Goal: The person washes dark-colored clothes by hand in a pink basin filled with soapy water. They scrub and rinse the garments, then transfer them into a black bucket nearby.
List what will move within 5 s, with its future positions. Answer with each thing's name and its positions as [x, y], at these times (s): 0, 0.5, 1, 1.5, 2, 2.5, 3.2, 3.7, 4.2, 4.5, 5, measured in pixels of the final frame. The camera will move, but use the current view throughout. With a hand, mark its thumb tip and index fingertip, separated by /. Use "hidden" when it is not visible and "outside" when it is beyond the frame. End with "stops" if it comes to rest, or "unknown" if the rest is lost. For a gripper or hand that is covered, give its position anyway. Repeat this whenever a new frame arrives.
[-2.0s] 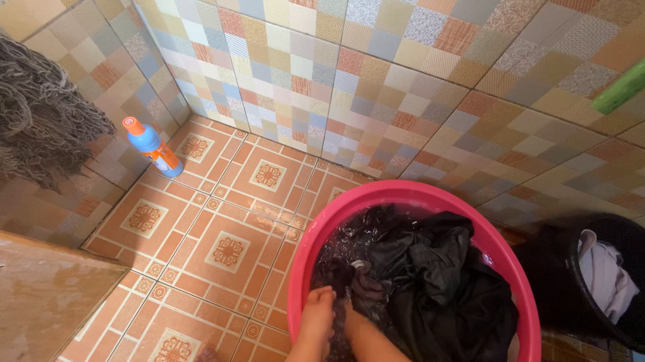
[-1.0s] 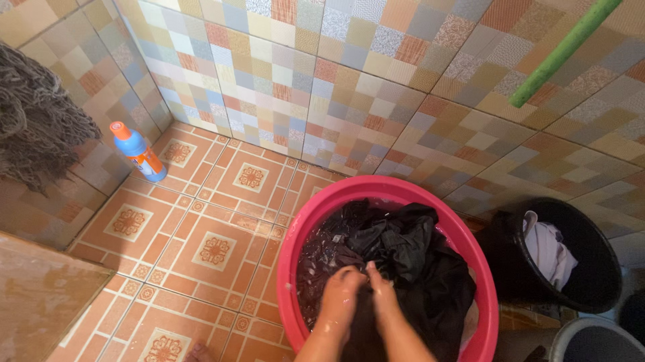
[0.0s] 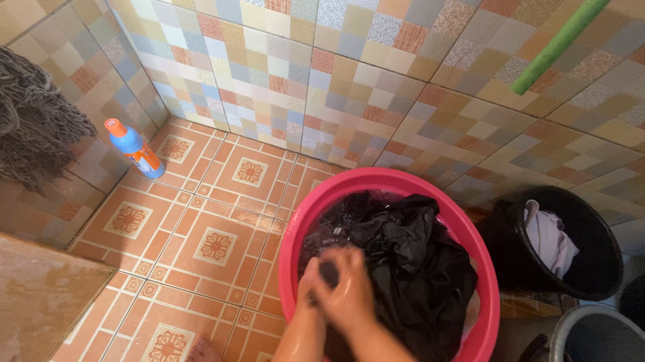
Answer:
small black garment: [328, 274] [336, 251] [327, 276] [340, 269] [369, 274] [319, 290] [331, 276] [316, 297] [331, 288] [360, 263] [334, 272]
left hand: [322, 258]/[335, 259] [316, 250]/[301, 251] [317, 269]/[320, 271] [322, 260]/[336, 257] [370, 268]/[367, 268] [313, 249]/[329, 244] [323, 273]/[314, 271] [305, 257]/[319, 255] [321, 260]/[340, 263] [341, 253]/[337, 256] [320, 272]/[321, 269]
right hand: [324, 265]/[338, 253] [355, 248]/[364, 230] [328, 288]/[325, 278] [337, 253]/[348, 237] [365, 258]/[357, 264] [307, 315]/[318, 285] [325, 294]/[333, 283] [306, 307]/[306, 278] [317, 290]/[325, 289] [369, 228]/[377, 229] [330, 302]/[325, 289]

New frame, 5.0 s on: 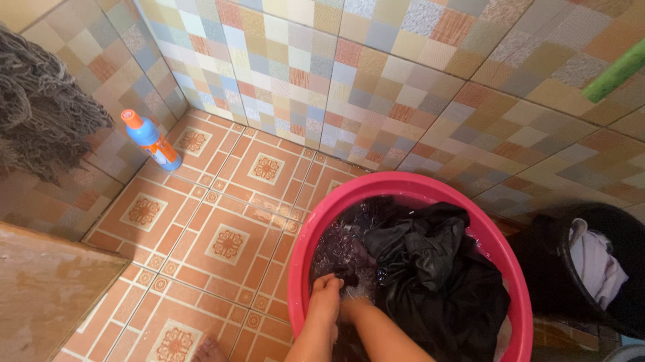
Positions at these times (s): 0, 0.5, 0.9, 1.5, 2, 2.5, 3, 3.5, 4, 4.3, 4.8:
small black garment: [348, 282] [351, 295] [363, 300] [353, 287] [420, 317] [371, 290] [329, 329] [356, 303] [348, 290] [350, 281] [434, 339]
left hand: [334, 281]/[334, 277] [339, 270]/[353, 270] [352, 273]/[366, 273] [339, 284]/[341, 284] [361, 252]/[381, 256] [345, 273]/[350, 279] [331, 264]/[347, 267] [351, 271]/[367, 271] [337, 278]/[336, 277] [339, 280]/[348, 283] [391, 274]/[407, 285]
right hand: [342, 313]/[338, 299] [339, 274]/[351, 279] [366, 258]/[372, 269] [338, 323]/[344, 315] [477, 352]/[477, 319] [342, 292]/[346, 290] [334, 326]/[337, 304] [344, 309]/[355, 293] [351, 306]/[348, 292] [347, 302]/[345, 292] [468, 332]/[448, 311]

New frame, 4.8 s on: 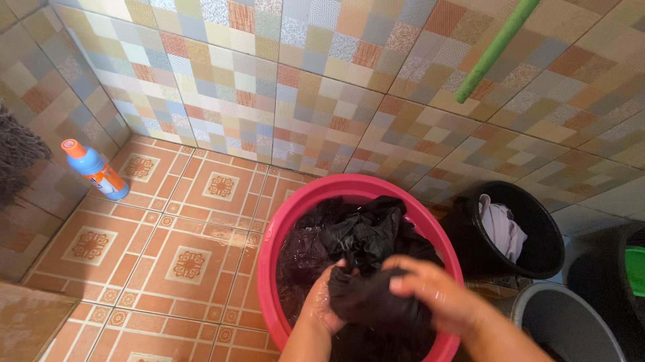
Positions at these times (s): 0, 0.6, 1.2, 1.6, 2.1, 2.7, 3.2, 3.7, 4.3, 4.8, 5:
small black garment: [375, 300] [383, 290] [376, 272] [523, 217] [495, 216] stops
mauve-brown garment: [304, 259] [304, 259] [304, 259] [304, 259] [304, 259] [326, 266] [340, 244] [301, 275] [306, 276] [314, 282] [311, 288]
left hand: [339, 259]/[354, 266] [393, 288]/[410, 293] [406, 310]/[381, 294] [339, 267]/[327, 262] [297, 273]/[285, 273] [293, 263]/[285, 261] [300, 246]/[304, 248] [291, 276]/[292, 276] [297, 272]/[306, 268] [336, 284]/[335, 282] [346, 290]/[331, 267]
right hand: [394, 284]/[380, 274] [408, 259]/[376, 240] [368, 271]/[372, 257] [539, 193]/[565, 193] [321, 257]/[312, 243] [331, 267]/[327, 248] [348, 229]/[358, 218] [297, 311]/[292, 286] [304, 262]/[311, 258] [322, 267]/[317, 294] [336, 263]/[328, 274]

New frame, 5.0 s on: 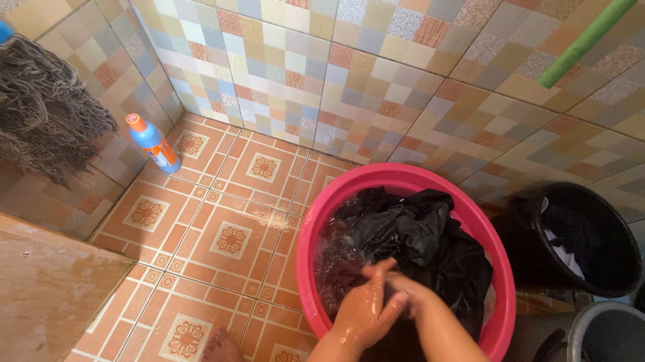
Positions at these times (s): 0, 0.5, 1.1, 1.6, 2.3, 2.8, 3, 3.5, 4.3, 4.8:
mauve-brown garment: [353, 280] [344, 273] [392, 285] [347, 284] [377, 267] [339, 261] [342, 267] [355, 248] [334, 279] [350, 242]
left hand: [393, 288]/[378, 262] [339, 255]/[350, 255] [392, 289]/[397, 284] [341, 246]/[353, 247] [349, 253]/[366, 252] [324, 265]/[333, 264] [326, 266]/[344, 271] [387, 246]/[394, 254] [322, 259]/[326, 254] [334, 241]/[347, 242]
right hand: [379, 258]/[368, 268] [336, 268]/[345, 265] [364, 250]/[357, 262] [328, 291]/[336, 277] [374, 227]/[380, 235] [333, 274]/[340, 264] [354, 269]/[350, 262] [430, 319]/[426, 263] [329, 304]/[334, 291] [366, 250]/[367, 232]

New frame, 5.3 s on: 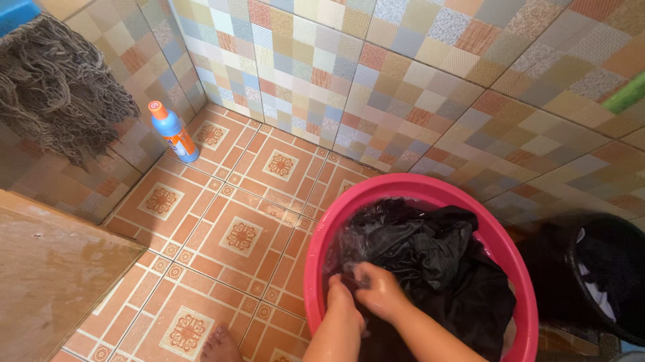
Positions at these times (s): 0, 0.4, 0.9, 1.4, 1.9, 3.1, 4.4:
mauve-brown garment: [351, 274] [370, 259] [349, 272] [385, 303] [437, 290] [426, 307] [422, 288]
left hand: [336, 272]/[350, 275] [387, 265]/[392, 261] [349, 276]/[338, 291] [339, 256]/[379, 260] [439, 284]/[458, 296] outside/[467, 324] [482, 353]/[458, 326]
right hand: [359, 298]/[363, 287] [418, 335]/[427, 295] [340, 300]/[336, 290] outside/[425, 336] [446, 254]/[438, 242] [439, 294]/[451, 276] [449, 285]/[463, 276]

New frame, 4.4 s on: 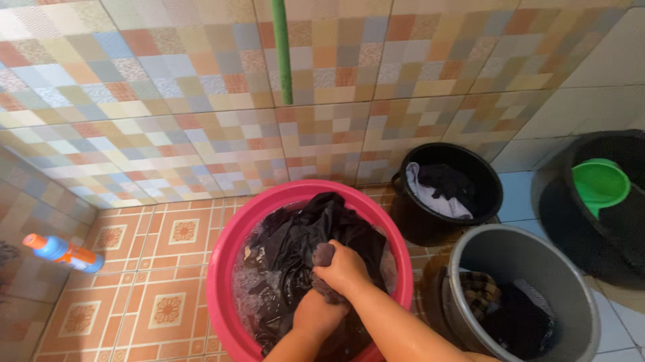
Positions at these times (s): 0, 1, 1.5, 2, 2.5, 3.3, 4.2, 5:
mauve-brown garment: [326, 274] [457, 201] stops
large charcoal garment with white patch: [300, 233] [300, 233] [300, 233] [300, 233] [306, 247] [302, 226] [303, 275] [299, 259]
small olive-brown cloth: hidden hidden hidden [270, 299] [254, 306] [254, 306] hidden hidden
left hand: [349, 300]/[338, 289] [241, 337]/[217, 342] [241, 332]/[225, 339] [242, 329]/[227, 336] [244, 327]/[231, 333] [308, 275]/[305, 246] [296, 289]/[283, 289] [281, 253]/[271, 247]
right hand: [315, 263]/[326, 251] [362, 255]/[365, 247] [260, 284]/[247, 268] [290, 313]/[292, 303] [306, 273]/[316, 245] [336, 193]/[350, 157] [307, 284]/[318, 265] [329, 261]/[334, 247]

